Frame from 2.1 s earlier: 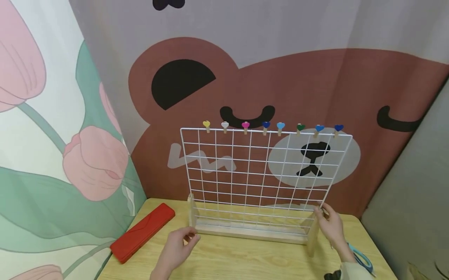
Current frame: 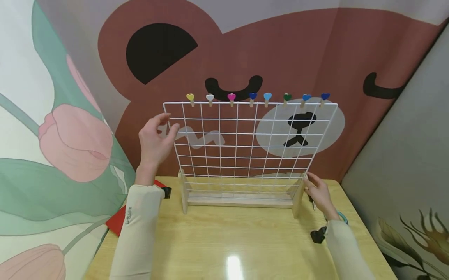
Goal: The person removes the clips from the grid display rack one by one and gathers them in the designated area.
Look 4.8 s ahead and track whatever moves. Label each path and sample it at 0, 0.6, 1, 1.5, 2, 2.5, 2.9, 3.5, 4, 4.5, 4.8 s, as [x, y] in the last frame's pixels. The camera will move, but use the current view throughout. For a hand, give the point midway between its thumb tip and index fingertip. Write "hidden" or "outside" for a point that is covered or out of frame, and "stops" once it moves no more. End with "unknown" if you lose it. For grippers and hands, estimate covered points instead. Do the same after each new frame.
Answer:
left hand: [176, 120] [187, 97] [194, 96] [195, 97] [196, 96] [196, 96] [195, 95] [195, 94] [194, 95] [193, 94] [191, 89]

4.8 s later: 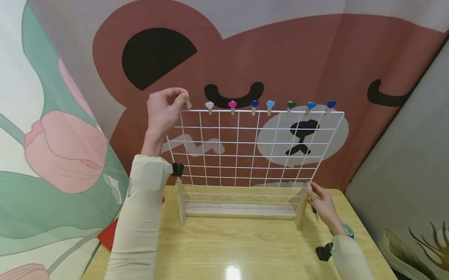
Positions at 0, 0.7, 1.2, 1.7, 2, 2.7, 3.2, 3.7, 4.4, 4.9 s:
yellow heart clip: [188, 102] [187, 126] [182, 154] [182, 175] [182, 186] [180, 211] [178, 220] [178, 227] [177, 231] [178, 234]
left hand: [189, 95] [188, 117] [183, 148] [184, 169] [184, 180] [183, 204] [180, 215] [179, 222] [179, 226] [180, 229]

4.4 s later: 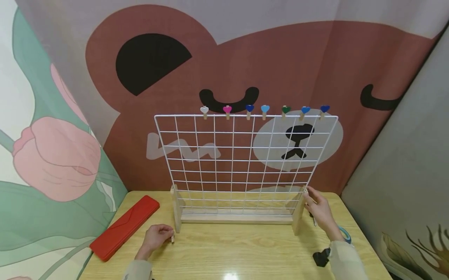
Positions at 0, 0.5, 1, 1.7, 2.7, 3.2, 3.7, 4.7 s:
left hand: [175, 232] [175, 235] [175, 237] [166, 225] [168, 160] [173, 140] [179, 128] [205, 108]

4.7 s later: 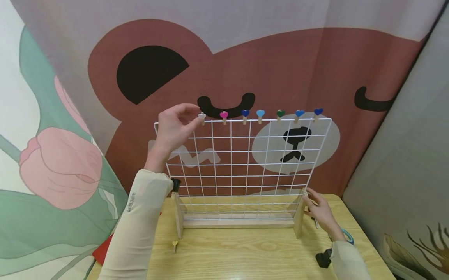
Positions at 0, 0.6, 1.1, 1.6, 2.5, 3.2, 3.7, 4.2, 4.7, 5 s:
white heart clip: [202, 118] [203, 118] [203, 119] [203, 117] [205, 111] [198, 124] [193, 137] [191, 151] [195, 166] [193, 182]
left hand: [202, 114] [207, 115] [207, 116] [206, 114] [206, 108] [199, 120] [194, 133] [194, 148] [197, 164] [196, 179]

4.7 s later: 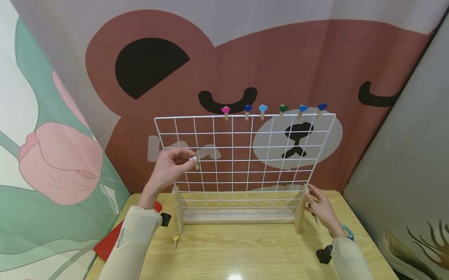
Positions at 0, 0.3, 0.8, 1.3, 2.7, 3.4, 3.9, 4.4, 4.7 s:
white heart clip: [196, 163] [194, 178] [183, 205] [170, 220] [170, 240] stops
left hand: [198, 161] [197, 175] [184, 204] [173, 219] [172, 239] [171, 239] [168, 223] [170, 186] [178, 170]

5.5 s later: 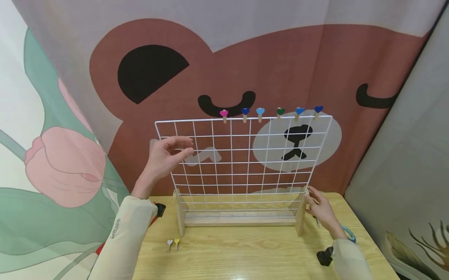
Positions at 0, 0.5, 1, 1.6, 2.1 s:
left hand: [194, 147] [203, 129] [212, 122] [222, 111] [229, 114]

